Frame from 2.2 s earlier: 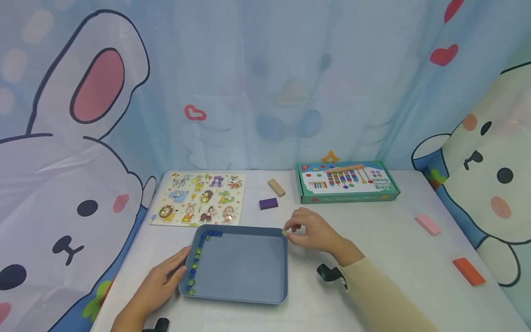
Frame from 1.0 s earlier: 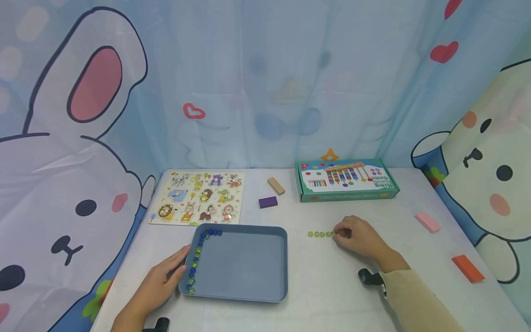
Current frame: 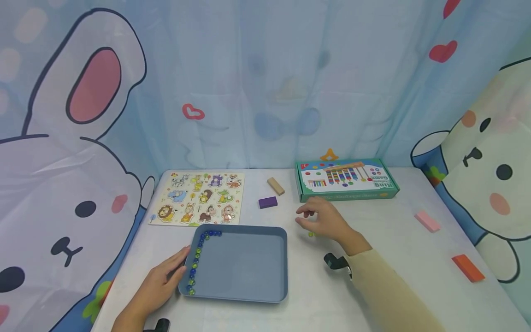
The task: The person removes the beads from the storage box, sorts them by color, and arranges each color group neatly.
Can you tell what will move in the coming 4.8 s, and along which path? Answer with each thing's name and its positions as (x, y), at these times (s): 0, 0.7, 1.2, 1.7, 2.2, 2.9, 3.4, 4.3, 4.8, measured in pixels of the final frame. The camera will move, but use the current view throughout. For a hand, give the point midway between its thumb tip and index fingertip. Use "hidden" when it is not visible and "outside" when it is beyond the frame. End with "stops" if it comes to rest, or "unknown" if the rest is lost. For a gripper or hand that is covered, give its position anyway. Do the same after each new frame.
green glass bead: (195, 266) (195, 266) (195, 266) (195, 266) (195, 266) (193, 274) (202, 260) (256, 223) (302, 216)
right hand: (304, 217) (252, 229) (223, 247) (206, 265) (203, 272) (201, 275) (211, 259) (265, 225) (310, 217)

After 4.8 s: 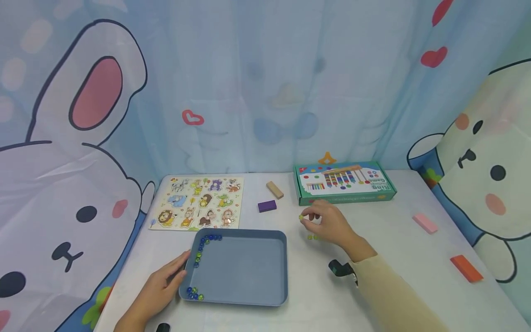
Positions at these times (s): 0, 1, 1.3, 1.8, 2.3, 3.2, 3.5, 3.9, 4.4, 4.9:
green glass bead: (301, 218) (338, 236) (338, 236) hidden hidden (337, 236) stops
right hand: (309, 219) (347, 238) (346, 238) (340, 228) (297, 227) (222, 261) (213, 276) (209, 287) (208, 294) (205, 291)

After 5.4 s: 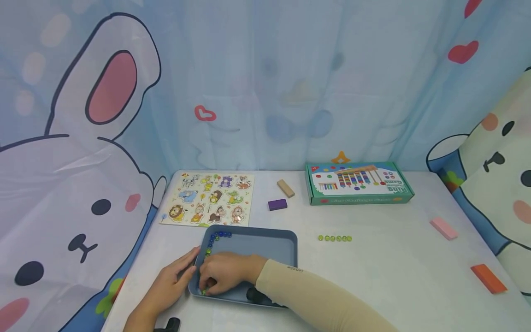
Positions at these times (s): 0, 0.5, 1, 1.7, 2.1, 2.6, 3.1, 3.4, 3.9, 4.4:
green glass bead: (204, 292) (217, 268) (248, 241) (312, 222) (341, 224) (355, 235) stops
right hand: (213, 293) (224, 268) (256, 242) (319, 224) (348, 226) (364, 237) (363, 240) (365, 235) (323, 224) (261, 233)

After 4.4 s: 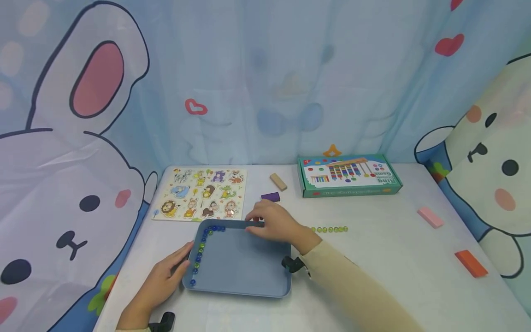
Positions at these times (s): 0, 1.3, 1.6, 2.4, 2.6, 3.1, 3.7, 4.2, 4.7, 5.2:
green glass bead: (200, 253) (200, 255) (199, 257) (225, 229) (236, 224) (275, 212) (315, 210) (341, 219) (354, 227) (351, 229)
right hand: (254, 226) (207, 256) (208, 256) (233, 231) (244, 225) (283, 214) (322, 211) (349, 221) (362, 230) (359, 231)

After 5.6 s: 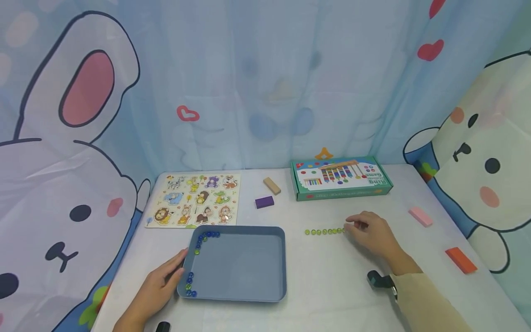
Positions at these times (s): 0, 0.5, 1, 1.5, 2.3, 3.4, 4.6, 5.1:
green glass bead: (197, 252) (197, 252) (197, 252) (197, 252) (196, 256) (225, 234) (314, 212) (342, 217)
right hand: (352, 225) (301, 217) (240, 229) (216, 245) (203, 257) (233, 235) (320, 212) (349, 220)

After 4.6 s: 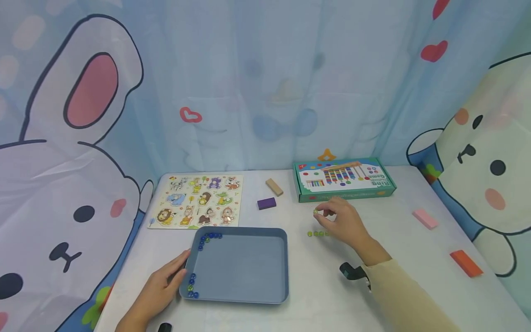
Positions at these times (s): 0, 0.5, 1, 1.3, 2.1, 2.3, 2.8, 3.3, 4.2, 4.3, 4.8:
green glass bead: (316, 213) (344, 219) (353, 230) stops
right hand: (323, 214) (351, 221) (360, 230) (360, 233) (335, 219) (316, 218) (270, 220) (232, 232) (208, 247) (207, 247) (207, 251)

